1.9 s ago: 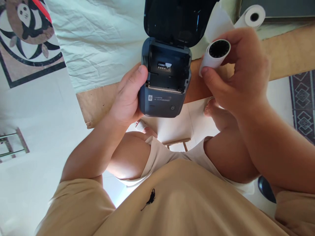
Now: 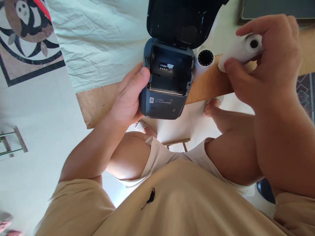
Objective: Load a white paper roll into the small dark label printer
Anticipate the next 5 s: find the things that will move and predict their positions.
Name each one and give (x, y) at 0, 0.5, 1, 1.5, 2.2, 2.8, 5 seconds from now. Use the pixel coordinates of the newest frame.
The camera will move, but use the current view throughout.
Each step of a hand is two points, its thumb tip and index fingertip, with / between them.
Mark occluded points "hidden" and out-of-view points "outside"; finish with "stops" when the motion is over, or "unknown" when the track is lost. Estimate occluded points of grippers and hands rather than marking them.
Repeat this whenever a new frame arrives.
thick white paper roll with small core: (241, 51) (256, 46) (183, 66) (169, 71) (171, 88) (171, 106) (164, 99)
right hand: (230, 73)/(233, 39) (232, 69)/(255, 11) (183, 78)/(173, 54) (183, 75)/(176, 76) (207, 73)/(212, 46) (190, 83)/(206, 106) (199, 81)/(201, 104)

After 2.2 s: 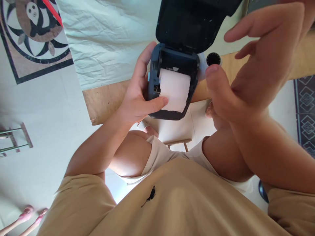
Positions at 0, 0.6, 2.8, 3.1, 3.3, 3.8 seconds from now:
thick white paper roll with small core: (175, 86) (174, 103) (168, 96) (168, 98) (164, 92) (171, 78)
left hand: (172, 95)/(159, 44) (169, 94)/(158, 47) (146, 58)/(167, 63) (148, 60)/(162, 70) (149, 59)/(163, 72) (150, 59)/(171, 59)
right hand: (209, 72)/(214, 47) (192, 81)/(207, 104) (201, 79)/(203, 102) (193, 97)/(192, 100) (189, 102)/(189, 106) (204, 81)/(199, 78)

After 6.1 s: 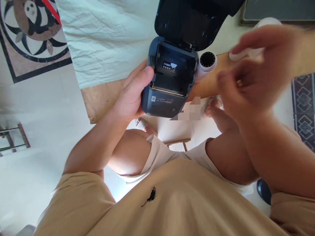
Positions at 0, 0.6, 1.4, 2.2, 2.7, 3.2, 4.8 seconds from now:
thin paper roll with wide black core: (205, 64) (207, 69) (217, 64) (210, 66) (209, 64) (190, 64) (169, 80)
left hand: (152, 62)/(170, 62) (151, 63)/(168, 64) (153, 59)/(172, 60) (150, 61)/(169, 62) (151, 60)/(171, 62) (148, 63)/(166, 65) (165, 94)/(160, 47)

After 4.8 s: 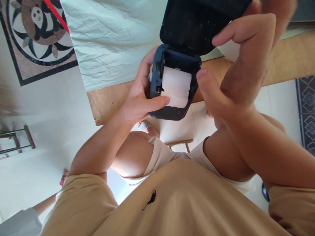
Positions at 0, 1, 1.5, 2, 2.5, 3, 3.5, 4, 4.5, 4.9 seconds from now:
small dark label printer: (175, 80) (173, 79) (173, 80) (173, 80) (174, 79) (175, 79) (173, 88) (174, 82) (173, 79) (173, 78)
thin paper roll with wide black core: (176, 83) (170, 100) (169, 101) (169, 101) (173, 91) (177, 78) (180, 90) (212, 69) (230, 59) (240, 56)
left hand: (171, 96)/(167, 51) (163, 77)/(167, 67) (150, 58)/(172, 62) (142, 58)/(170, 64) unknown
right hand: (209, 73)/(206, 53) (181, 93)/(184, 52) (185, 87)/(189, 47) (198, 87)/(189, 51) (189, 97)/(198, 51) (230, 56)/(228, 61) (184, 96)/(183, 81) (212, 85)/(204, 63) (239, 58)/(226, 51) (232, 56)/(223, 58)

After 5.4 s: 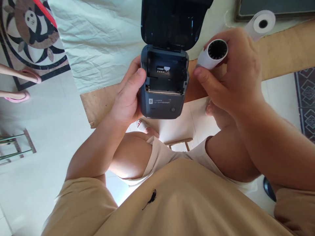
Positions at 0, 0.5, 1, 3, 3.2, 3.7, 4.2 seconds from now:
thin paper roll with wide black core: (212, 56) (202, 61) stops
thick white paper roll with small core: (259, 26) (259, 26) (237, 46) hidden (169, 71) (158, 87) (165, 89)
left hand: (145, 61)/(158, 57) (141, 62)/(154, 56) (143, 64)/(156, 56) (140, 66)/(155, 67) (144, 68)/(155, 61) (145, 69)/(157, 59) (163, 97)/(155, 48)

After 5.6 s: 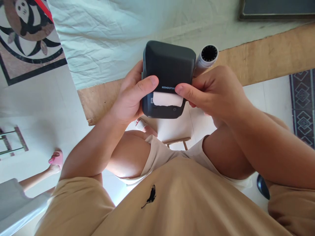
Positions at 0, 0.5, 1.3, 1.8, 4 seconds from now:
small dark label printer: (168, 79) (166, 78) (168, 79) (168, 78) (169, 71)
left hand: (155, 68)/(164, 67) (160, 67)/(165, 67) (151, 72)/(166, 67) (150, 68)/(166, 58) (141, 54)/(163, 57)
right hand: (172, 88)/(199, 102) (170, 84)/(195, 101) (176, 87)/(203, 102) (175, 87)/(206, 100) (176, 85)/(203, 100)

